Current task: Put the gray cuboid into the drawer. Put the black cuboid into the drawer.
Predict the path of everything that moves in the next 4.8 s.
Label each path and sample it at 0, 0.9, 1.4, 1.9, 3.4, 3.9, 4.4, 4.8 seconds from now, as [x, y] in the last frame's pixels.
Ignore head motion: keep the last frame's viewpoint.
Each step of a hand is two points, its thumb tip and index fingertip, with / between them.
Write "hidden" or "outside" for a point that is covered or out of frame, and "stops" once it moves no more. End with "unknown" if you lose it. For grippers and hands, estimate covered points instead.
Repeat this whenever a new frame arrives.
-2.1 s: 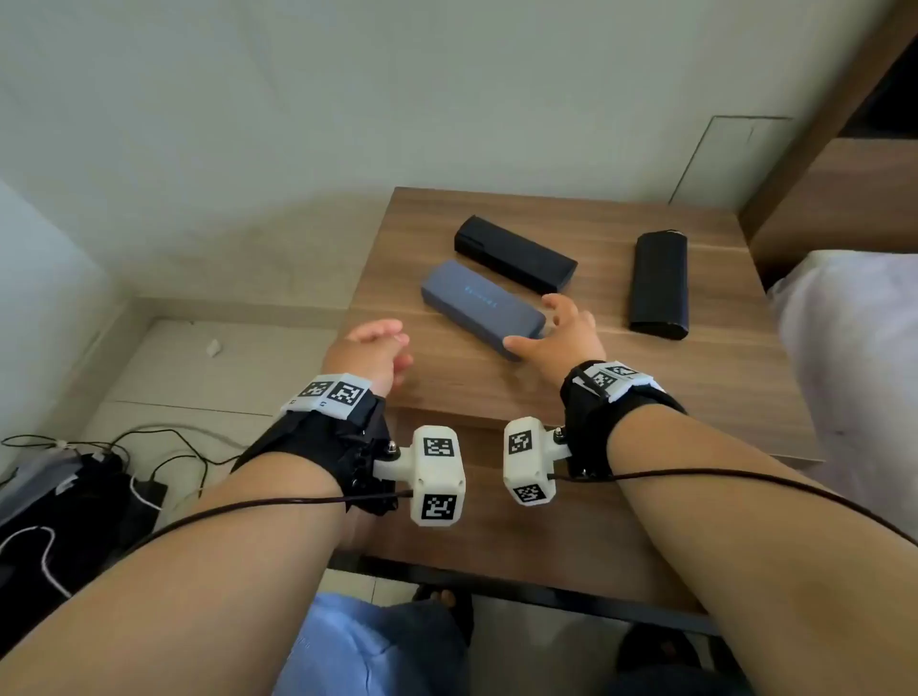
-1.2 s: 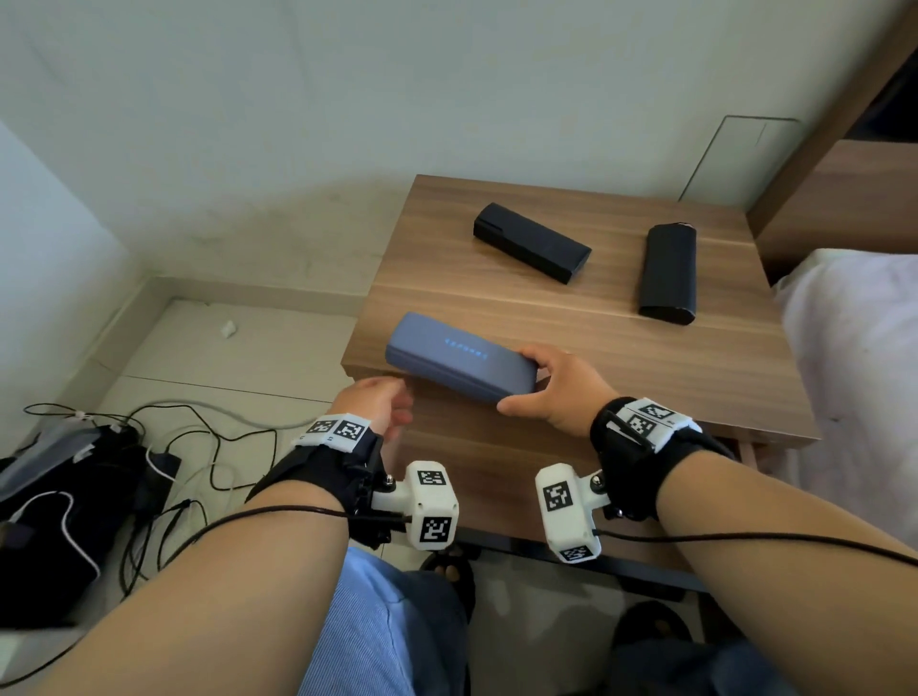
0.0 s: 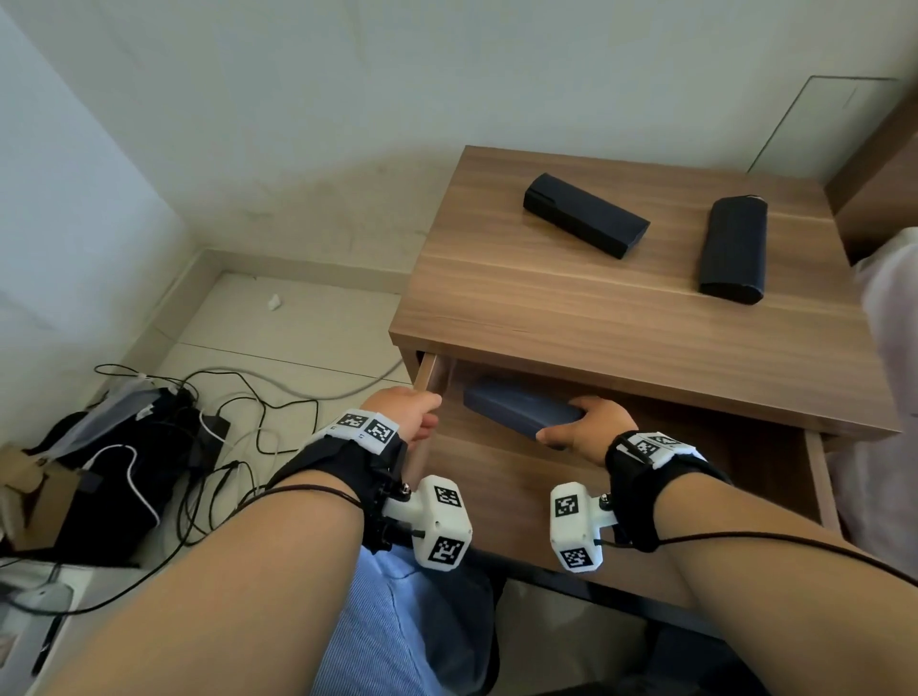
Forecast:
gray-blue cuboid case: [522, 409] [502, 380] stops
black angular cuboid case: [585, 215] [585, 215] [585, 215] [585, 215] [499, 355] [504, 376] [511, 409] [508, 405]
left hand: [438, 395]/[434, 401] [440, 375]/[447, 376] [467, 377]/[458, 385] [468, 302]/[478, 303] [438, 346]/[442, 359] [443, 374]/[433, 379] [457, 404]/[446, 413] [465, 398]/[460, 402]
right hand: [534, 433]/[569, 403] [557, 397]/[555, 413] [533, 407]/[534, 399] [591, 272]/[594, 249] [538, 394]/[545, 358] [543, 420]/[548, 368] [549, 441]/[558, 391] [542, 426]/[558, 396]

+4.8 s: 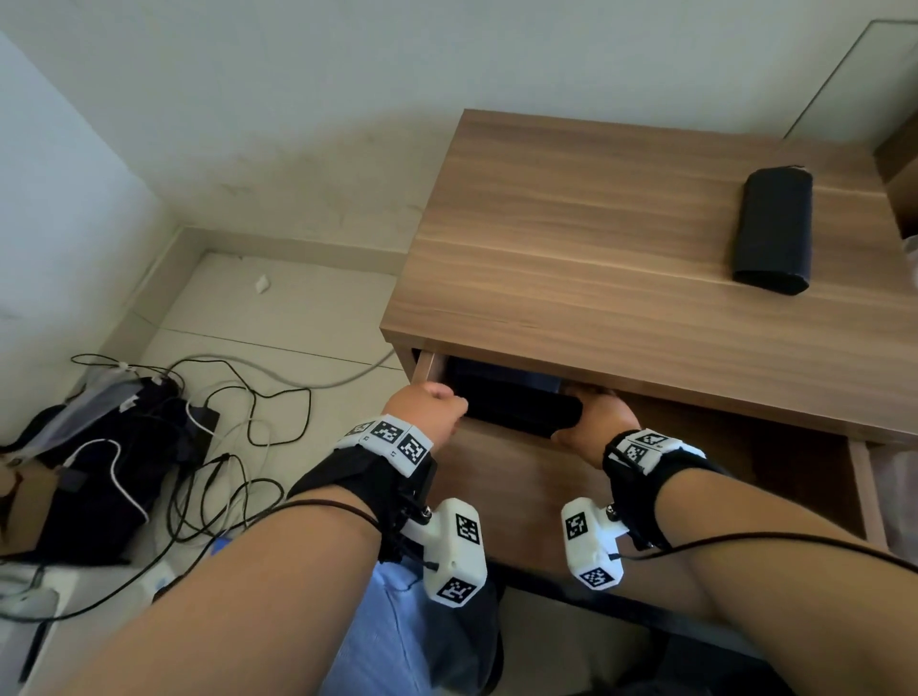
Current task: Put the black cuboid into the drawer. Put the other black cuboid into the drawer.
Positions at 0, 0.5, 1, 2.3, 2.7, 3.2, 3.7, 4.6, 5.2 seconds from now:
black rounded cuboid case: [773, 230] [773, 230] [773, 230] [773, 230] [764, 220] [628, 272] [517, 360] [522, 446] [504, 460]
left hand: [466, 403]/[461, 404] [472, 398]/[465, 387] [474, 385]/[467, 382] [527, 304]/[525, 295] [529, 313]/[529, 301] [524, 328]/[509, 310] [450, 371]/[431, 333] [463, 394]/[467, 376] [474, 400]/[476, 383]
right hand: [551, 430]/[568, 395] [533, 433]/[550, 383] [532, 414]/[536, 408] [725, 265]/[789, 227] [732, 275]/[796, 238] [638, 332]/[670, 270] [568, 435]/[552, 343] [578, 488]/[547, 419] [555, 468]/[556, 409]

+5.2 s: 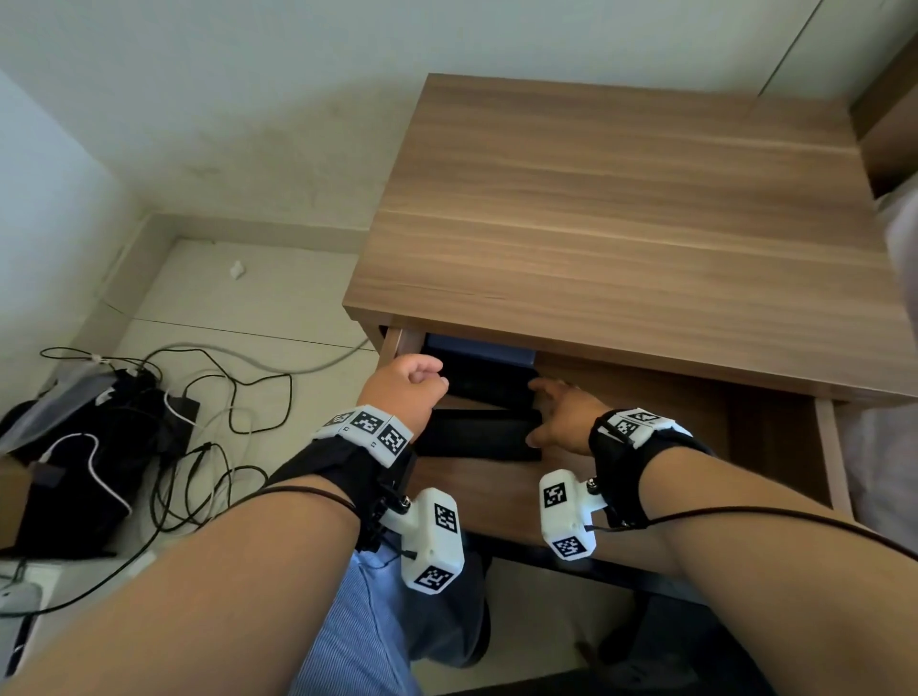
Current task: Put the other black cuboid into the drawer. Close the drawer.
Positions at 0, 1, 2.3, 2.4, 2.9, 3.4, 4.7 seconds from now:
black rounded cuboid case: [479, 435] [463, 418] [472, 425] [472, 425] [472, 425] [472, 425] hidden
wooden nightstand drawer: [602, 456] [602, 456] [602, 456] [602, 456] [602, 456] [602, 456] [601, 385]
left hand: [442, 374]/[445, 358] [447, 379]/[447, 363] [446, 374]/[444, 361] [451, 378]/[448, 364] [471, 400]/[466, 376] [466, 404]/[462, 379] [461, 374]/[459, 358]
right hand: [529, 440]/[531, 382] [474, 463]/[463, 436] [522, 460]/[536, 435] [523, 470]/[538, 440] [540, 510]/[557, 459] [554, 579]/[552, 442] [594, 397]/[593, 325]

